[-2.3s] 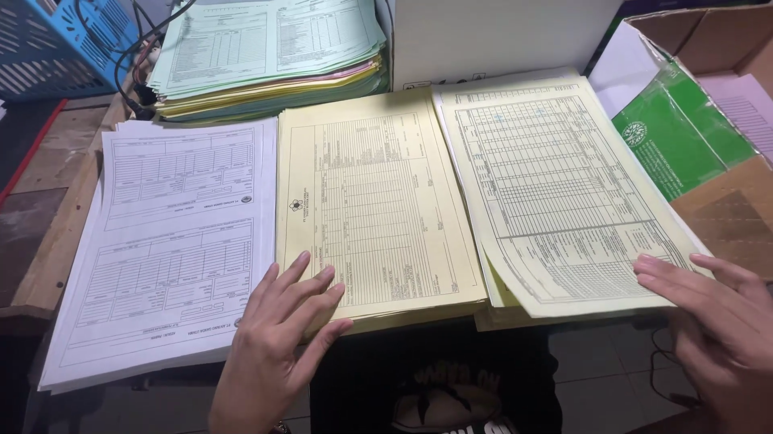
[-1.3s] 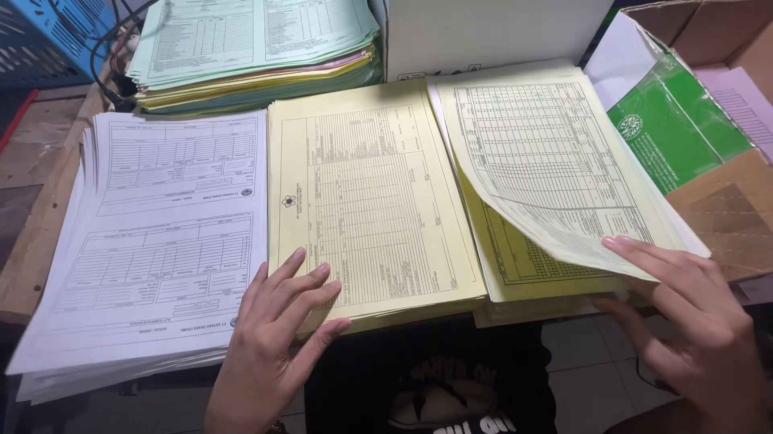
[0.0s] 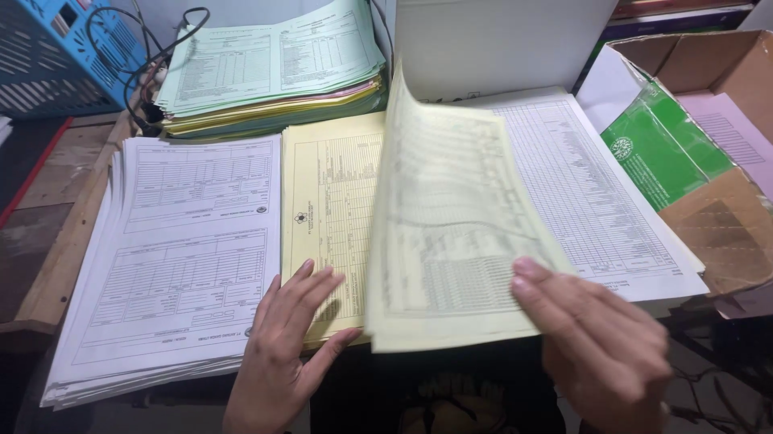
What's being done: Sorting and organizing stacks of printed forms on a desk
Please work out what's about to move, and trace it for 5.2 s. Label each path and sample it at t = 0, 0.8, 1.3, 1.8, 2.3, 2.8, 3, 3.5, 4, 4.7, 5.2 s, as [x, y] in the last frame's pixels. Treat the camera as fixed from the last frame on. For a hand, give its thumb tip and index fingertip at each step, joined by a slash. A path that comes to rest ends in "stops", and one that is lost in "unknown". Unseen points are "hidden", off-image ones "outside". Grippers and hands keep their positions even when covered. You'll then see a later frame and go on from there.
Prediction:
yellow grid form sheets: [453, 223] [365, 244] [374, 231] [383, 223] [374, 217] stops
white checklist grid form: [586, 199] [586, 199] [586, 199] [586, 199] [550, 196] [559, 209] [560, 213] [565, 211] [496, 231] [191, 249] [182, 251]
yellow grid form sheets: hidden hidden hidden hidden hidden hidden hidden [504, 105] [504, 105] [504, 105] [553, 196]
left hand: [349, 340]/[329, 287] [326, 331]/[265, 254] [364, 363]/[310, 263] [353, 346]/[327, 274] [351, 343]/[333, 277] [348, 341]/[334, 275] [348, 340]/[334, 274] [349, 341]/[334, 273] [432, 381]/[443, 357] [149, 340]/[189, 321] [140, 368]/[168, 331]
right hand: [546, 297]/[513, 285] [426, 321]/[399, 300] [434, 328]/[429, 293] [445, 323]/[445, 296] [638, 303]/[612, 274] [658, 285]/[636, 284] [664, 281]/[651, 288] [684, 295]/[653, 294] [505, 360]/[474, 337] [581, 328]/[571, 273] [669, 309]/[613, 266]

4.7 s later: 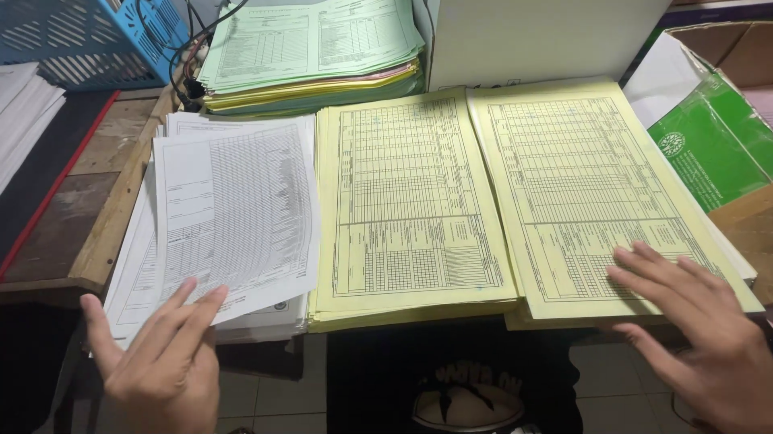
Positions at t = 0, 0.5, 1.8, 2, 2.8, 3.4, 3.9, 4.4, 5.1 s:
yellow grid form sheets: [586, 193] [592, 195] [591, 189] [591, 192] [570, 211] [404, 206] [409, 206] stops
left hand: [191, 306]/[229, 292] [179, 333]/[207, 300] [397, 315]/[384, 291] [402, 294]/[390, 276] [407, 298]/[398, 281] [343, 318]/[298, 234] [373, 321]/[350, 268] [372, 323]/[351, 278] [378, 327]/[360, 274]
right hand: [614, 330]/[609, 273] [711, 319]/[653, 270] [635, 295]/[628, 266] [643, 307]/[644, 316] [690, 308]/[633, 273] [461, 285]/[417, 251] [473, 312]/[469, 267] [602, 310]/[615, 243] [702, 288]/[694, 282]

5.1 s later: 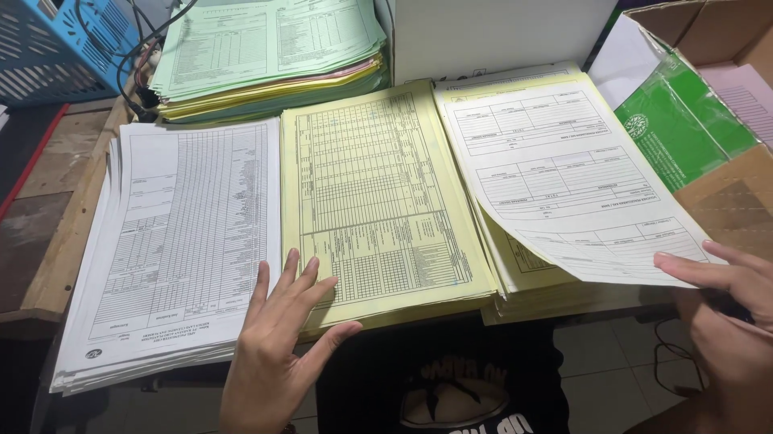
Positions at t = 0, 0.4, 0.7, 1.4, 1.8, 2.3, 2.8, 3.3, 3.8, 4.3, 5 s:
white three-section form: [568, 183] [569, 192] [572, 199] [425, 221] [293, 243] [184, 232] stops
yellow table forms with black bar: hidden [537, 287] [537, 287] [537, 287] [537, 287] [576, 185] [573, 179] [569, 179] [570, 186] [565, 176] [560, 173]
left hand: [357, 332]/[334, 279] [359, 332]/[339, 280] [359, 329]/[339, 280] [471, 400]/[483, 382] [293, 333]/[314, 299] [151, 334]/[181, 310] [218, 347]/[180, 320] [228, 349]/[204, 305] stops
right hand: [680, 266]/[672, 262] [681, 274]/[674, 277] [700, 281]/[681, 277] [493, 326]/[463, 303] [502, 331]/[503, 281] [673, 298]/[621, 263] [683, 270]/[643, 246] [649, 256]/[666, 234] [651, 265]/[658, 263] [650, 252]/[656, 253] [618, 258]/[605, 266]

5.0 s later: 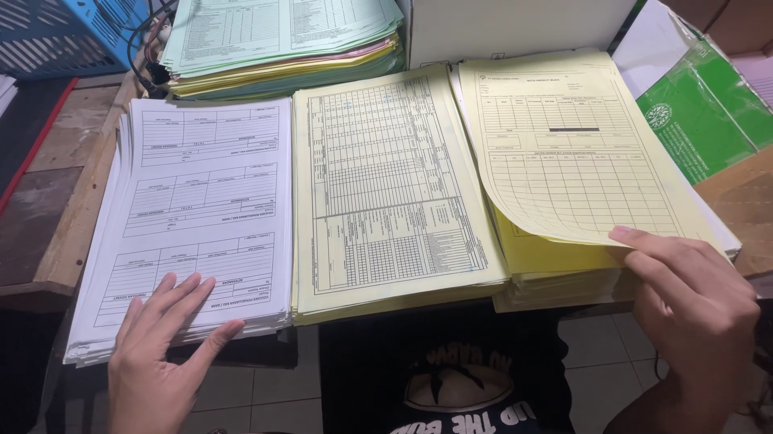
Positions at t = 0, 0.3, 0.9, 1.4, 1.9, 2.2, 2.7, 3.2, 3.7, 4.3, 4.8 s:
yellow table forms with black bar: [580, 163] [581, 167] [580, 168] [428, 204] [395, 189] [394, 191] [385, 189] stops
white dense table form: hidden hidden [584, 157] [584, 157] [584, 157] [584, 157] [584, 157] [583, 179] [591, 182] [408, 200] [198, 237]
left hand: [237, 331]/[213, 285] [238, 330]/[214, 284] [237, 331]/[213, 283] [320, 343]/[250, 251] [342, 312]/[284, 231] [336, 313]/[318, 259] [331, 319]/[320, 276] [334, 320]/[321, 271] [335, 319]/[322, 272] [417, 331]/[446, 293] [168, 308]/[182, 294]
right hand: [639, 252]/[624, 260] [611, 276]/[624, 295] [659, 255]/[676, 224] [509, 290]/[469, 275] [426, 286]/[393, 262] [466, 307]/[457, 265] [543, 299]/[547, 238] [685, 277]/[649, 261] [712, 278]/[700, 270] [480, 342]/[456, 313] [648, 279]/[636, 241]

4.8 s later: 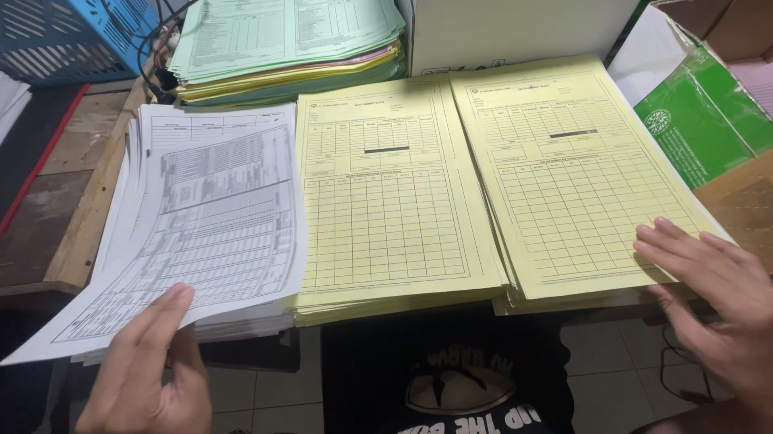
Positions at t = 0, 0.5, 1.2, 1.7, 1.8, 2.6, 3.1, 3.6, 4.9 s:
white dense table form: [211, 235] [197, 222] stops
yellow table forms with black bar: [580, 175] [576, 168] [582, 175] [586, 174] [588, 174] [588, 185] [476, 208] [398, 184] [398, 192]
white itemized list form: hidden hidden hidden hidden hidden [591, 168] [591, 168] [591, 168] [583, 182]
left hand: [180, 304]/[194, 290] [158, 327]/[181, 306] [208, 329]/[184, 299] [275, 315]/[258, 292] [298, 314]/[279, 288] [364, 307]/[357, 274] [334, 306]/[302, 234] [307, 302]/[283, 232] [171, 288]/[185, 270]
right hand: [649, 283]/[636, 246] [705, 254]/[693, 246] [715, 276]/[671, 253] [700, 259]/[684, 253] [707, 271]/[664, 266] [700, 283]/[710, 274] [579, 279]/[538, 281] [430, 262]/[406, 250] [690, 276]/[646, 264]

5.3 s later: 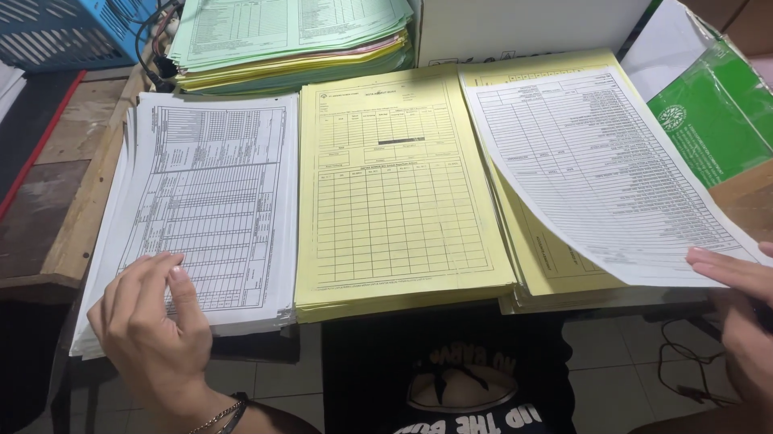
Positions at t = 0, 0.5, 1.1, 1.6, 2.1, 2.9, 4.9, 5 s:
white itemized list form: [594, 181] [515, 184] [262, 196] [177, 204] [188, 208] [200, 207] stops
yellow landscape forms with logo: [550, 259] [550, 259] [550, 259] [550, 259] [550, 259] [592, 177] [639, 159] [639, 154]
left hand: [173, 271]/[184, 259] [272, 327]/[252, 299] [279, 289]/[284, 270] [154, 299]/[167, 282] [165, 310]/[163, 291] [204, 323]/[188, 293] [325, 305]/[318, 266] [326, 306]/[319, 266]
right hand: [724, 276]/[699, 269] [614, 275]/[577, 272] [491, 284]/[491, 264] [650, 231]/[656, 213] [635, 256]/[639, 227] [698, 274]/[667, 257] [737, 240]/[749, 263] [731, 248]/[718, 255]

